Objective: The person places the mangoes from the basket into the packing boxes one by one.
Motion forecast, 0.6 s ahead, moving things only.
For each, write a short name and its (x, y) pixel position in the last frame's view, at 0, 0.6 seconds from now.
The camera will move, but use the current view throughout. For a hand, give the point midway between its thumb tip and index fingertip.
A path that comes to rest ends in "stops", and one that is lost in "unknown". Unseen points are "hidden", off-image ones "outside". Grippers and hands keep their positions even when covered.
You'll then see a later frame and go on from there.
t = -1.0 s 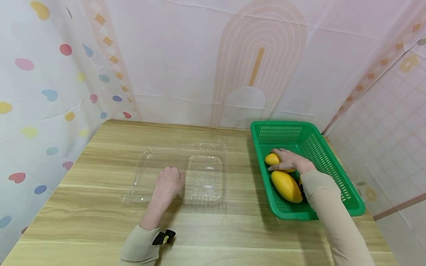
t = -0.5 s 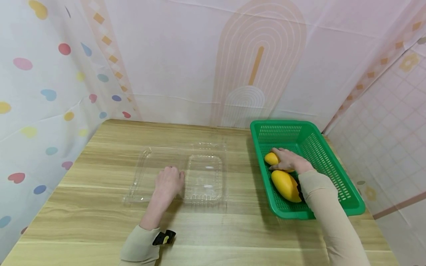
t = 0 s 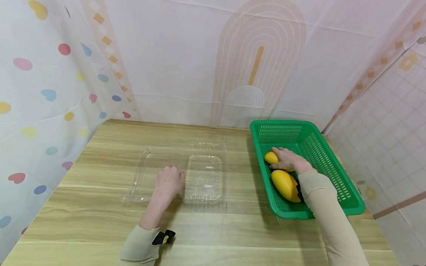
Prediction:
yellow mango: (278, 160) (278, 150)
right hand: (259, 158) (262, 149)

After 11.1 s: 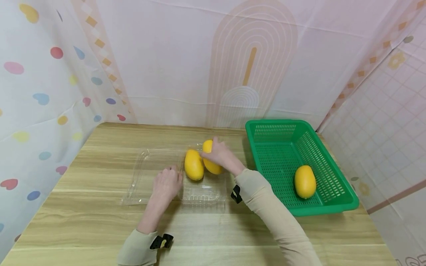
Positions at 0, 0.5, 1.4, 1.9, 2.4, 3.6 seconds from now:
right hand: (199, 145) (198, 147) (196, 148) (196, 150) (202, 144) (251, 136)

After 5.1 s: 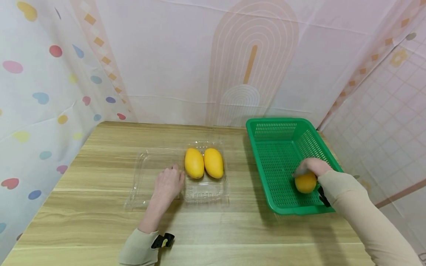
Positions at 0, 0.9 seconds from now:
yellow mango: (306, 181) (296, 174)
right hand: (289, 173) (275, 165)

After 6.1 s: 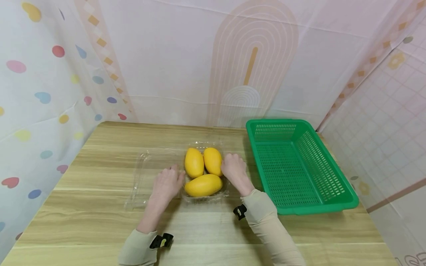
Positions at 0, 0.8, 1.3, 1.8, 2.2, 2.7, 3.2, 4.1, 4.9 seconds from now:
clear plastic clamshell box: (181, 174) (181, 174) (181, 173) (180, 170) (185, 168) (193, 166) (201, 166) (205, 169) (204, 170)
left hand: (171, 170) (125, 178) (121, 180) (122, 158) (134, 151) (147, 144) (167, 147) (177, 158) (178, 161)
right hand: (216, 164) (216, 163) (215, 163) (216, 164) (216, 163) (215, 162) (215, 161) (218, 158) (216, 149)

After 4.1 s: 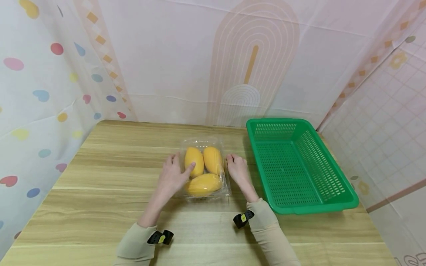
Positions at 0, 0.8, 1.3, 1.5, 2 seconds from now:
right hand: (218, 157) (216, 148) (213, 144) stops

